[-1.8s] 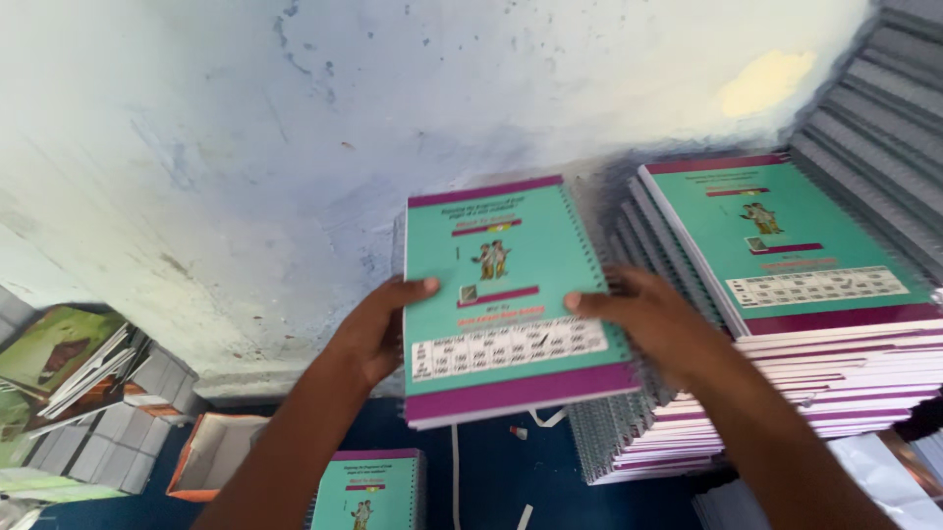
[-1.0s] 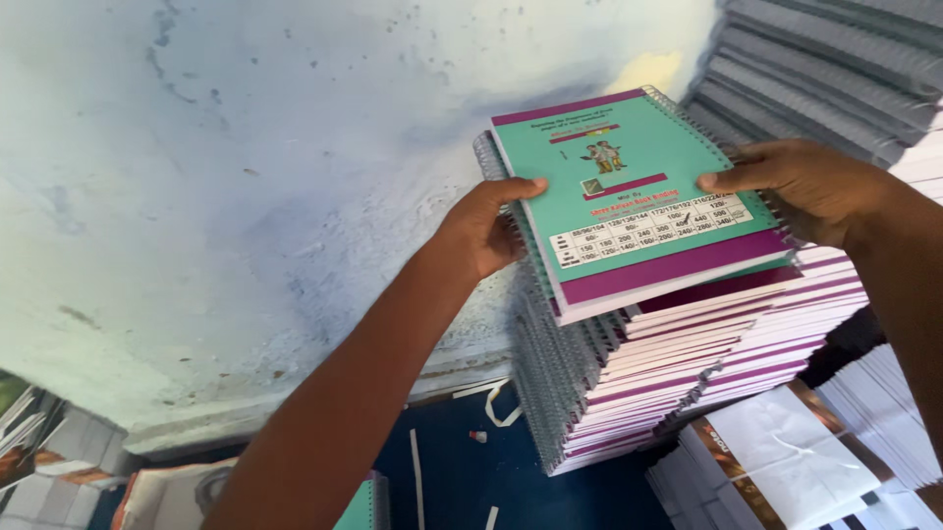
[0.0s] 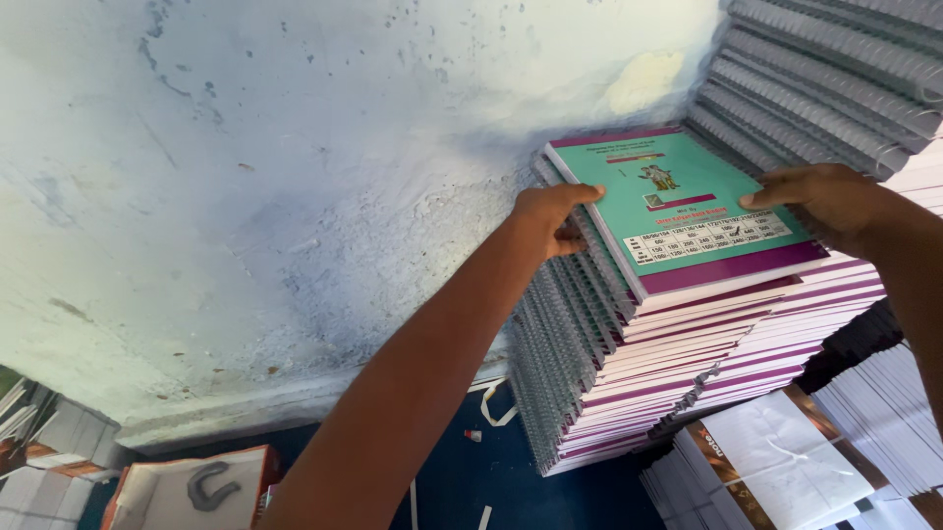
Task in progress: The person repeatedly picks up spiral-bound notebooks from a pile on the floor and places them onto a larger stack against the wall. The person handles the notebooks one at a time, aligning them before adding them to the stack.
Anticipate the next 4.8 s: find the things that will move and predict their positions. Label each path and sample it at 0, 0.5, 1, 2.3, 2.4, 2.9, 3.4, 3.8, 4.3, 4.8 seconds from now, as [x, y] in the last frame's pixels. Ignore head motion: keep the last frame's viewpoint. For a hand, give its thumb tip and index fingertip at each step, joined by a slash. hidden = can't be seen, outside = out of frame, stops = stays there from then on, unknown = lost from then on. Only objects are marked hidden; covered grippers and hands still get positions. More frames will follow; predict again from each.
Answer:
bunch of teal and purple spiral notebooks: [675, 206] [674, 209] [672, 211] [670, 209] [672, 211] [667, 209] [649, 194] stops
left hand: [601, 191]/[580, 201] [597, 201]/[574, 216] [594, 201]/[574, 222] [622, 203]/[557, 176] [623, 202]/[558, 177] [606, 209]/[547, 197] [530, 216]/[502, 213] [451, 276]/[425, 257] [332, 366]/[336, 362] [252, 441]/[253, 444]
right hand: [742, 201]/[759, 197] [743, 198]/[740, 211] [737, 208]/[737, 213] [719, 198]/[718, 170] [718, 204]/[722, 168] [695, 208]/[705, 188] [671, 201]/[680, 172] [499, 246]/[500, 224] [383, 367]/[383, 353] [347, 436]/[348, 425]

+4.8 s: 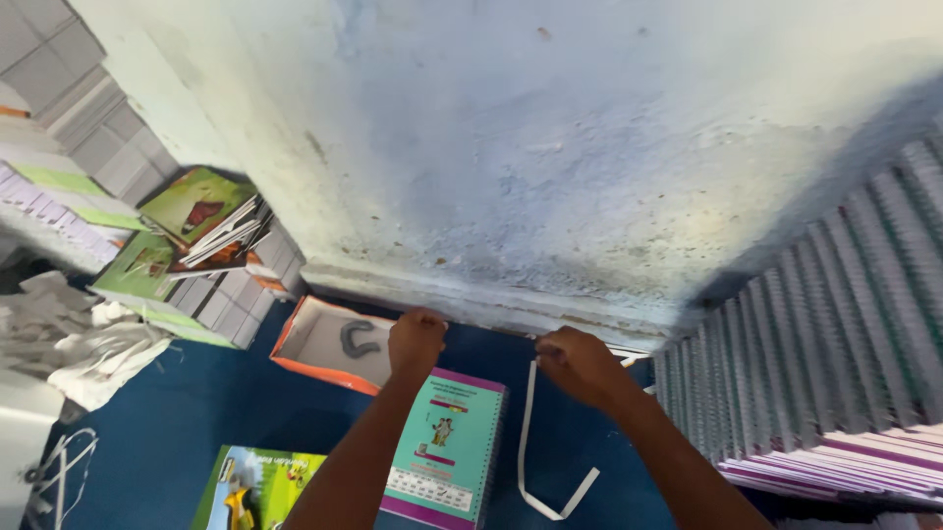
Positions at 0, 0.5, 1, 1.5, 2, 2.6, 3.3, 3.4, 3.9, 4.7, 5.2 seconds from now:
bunch of teal and purple spiral notebooks: [442, 446] [442, 446] [442, 446] [438, 450] [436, 461] [442, 466] [486, 399] [503, 381] [639, 286] outside outside
left hand: [444, 323]/[442, 325] [402, 407]/[391, 403] [410, 434]/[384, 436] [410, 437]/[399, 443] [404, 458]/[400, 466] [406, 465]/[403, 470] [439, 395]/[444, 387] [454, 378]/[464, 373] [535, 252]/[537, 258] outside/[915, 132] outside
right hand: [542, 360]/[541, 350] [500, 433]/[503, 411] [481, 474]/[487, 448] [474, 469]/[503, 449] [475, 480]/[485, 482] [478, 481]/[486, 472] [538, 418]/[542, 398] [559, 403]/[565, 380] [727, 314]/[713, 298] outside outside

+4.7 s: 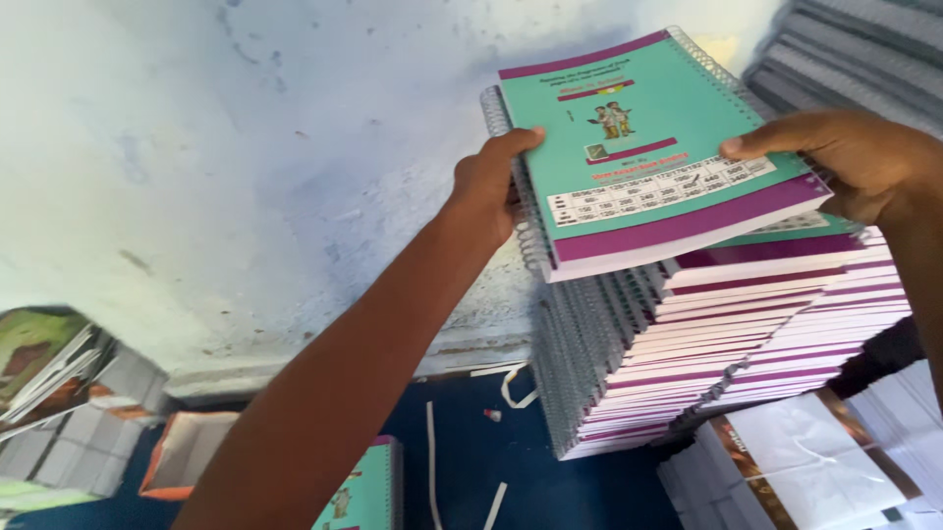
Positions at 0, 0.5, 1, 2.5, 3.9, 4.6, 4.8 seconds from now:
bunch of teal and purple spiral notebooks: [641, 150] [742, 150] [756, 169] [741, 178] [701, 169] stops
left hand: [535, 133]/[534, 152] [646, 127]/[631, 152] [665, 151]/[627, 178] [631, 160]/[608, 180] [447, 274]/[457, 269] [273, 432]/[276, 424] [266, 474]/[264, 467]
right hand: [735, 149]/[730, 173] [849, 147]/[832, 183] [848, 164]/[822, 202] [810, 175]/[858, 164] [552, 276]/[559, 252] [402, 430]/[404, 414] [388, 464]/[390, 442]

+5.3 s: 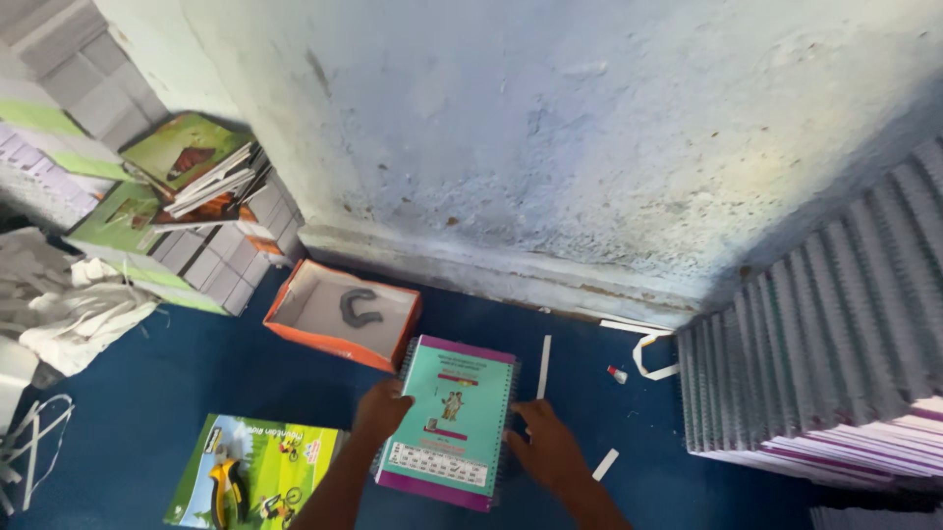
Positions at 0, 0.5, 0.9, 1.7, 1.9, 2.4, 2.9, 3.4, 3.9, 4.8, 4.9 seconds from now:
bunch of teal and purple spiral notebooks: [448, 420] [448, 420] [433, 423] [446, 441] [454, 436] [517, 434] [744, 393] outside hidden outside outside
left hand: [411, 400]/[403, 394] [416, 402]/[387, 400] [411, 418]/[405, 421] [423, 450]/[416, 453] [429, 449]/[416, 444] [462, 415]/[450, 405] [546, 343]/[536, 341] [667, 160]/[642, 196] outside outside outside
right hand: [507, 436]/[515, 408] [489, 460]/[511, 427] [485, 454]/[508, 431] [499, 453]/[501, 446] [508, 450]/[510, 440] [562, 427]/[559, 408] [696, 357]/[680, 335] outside/[935, 192] outside outside outside

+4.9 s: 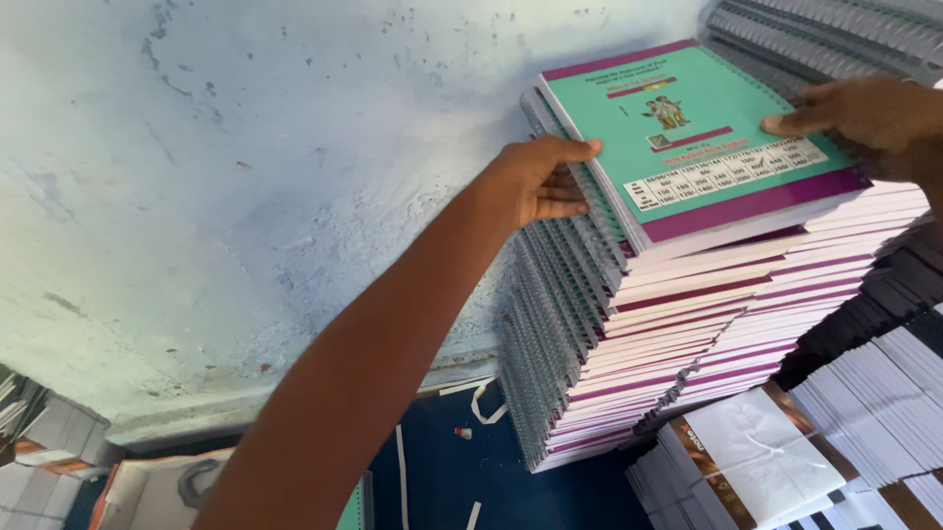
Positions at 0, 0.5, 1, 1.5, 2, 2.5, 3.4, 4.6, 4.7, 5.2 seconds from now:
bunch of teal and purple spiral notebooks: [688, 143] [684, 158] [683, 164] [681, 161] [680, 161] [678, 160] [638, 153] stops
left hand: [598, 147]/[580, 162] [604, 158]/[576, 181] [600, 164]/[573, 188] [600, 162]/[574, 181] [595, 162]/[576, 188] [593, 160]/[573, 192] [471, 264]/[454, 248] [270, 501]/[274, 497] [265, 510]/[267, 506] outside
right hand: [767, 118]/[785, 132] [758, 142]/[765, 156] [757, 150]/[762, 170] [756, 149]/[752, 156] [746, 148]/[737, 125] [735, 149]/[741, 121] [504, 245]/[507, 228] [364, 506]/[376, 479] [362, 513]/[374, 487] outside/[369, 529]

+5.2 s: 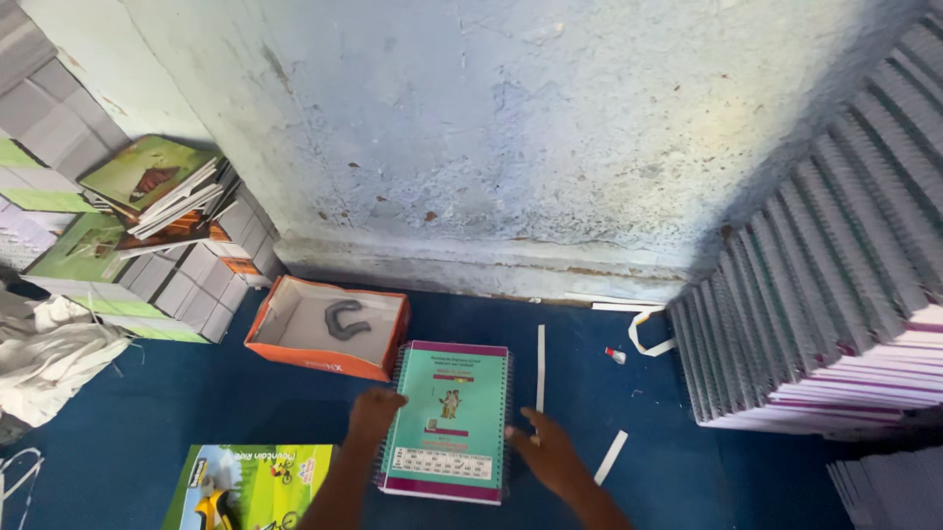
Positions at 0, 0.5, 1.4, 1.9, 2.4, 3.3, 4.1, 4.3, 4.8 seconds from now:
bunch of teal and purple spiral notebooks: [448, 418] [448, 418] [465, 430] [475, 416] [502, 351] [632, 172] outside outside outside
left hand: [405, 401]/[407, 394] [420, 412]/[402, 419] [424, 437]/[430, 435] [432, 428]/[430, 421] [455, 367]/[453, 355] [612, 120]/[589, 149] outside outside outside
right hand: [510, 430]/[525, 411] [494, 452]/[510, 425] [513, 440]/[516, 438] [519, 430]/[517, 420] [557, 379]/[551, 364] [877, 127]/[811, 136] unknown

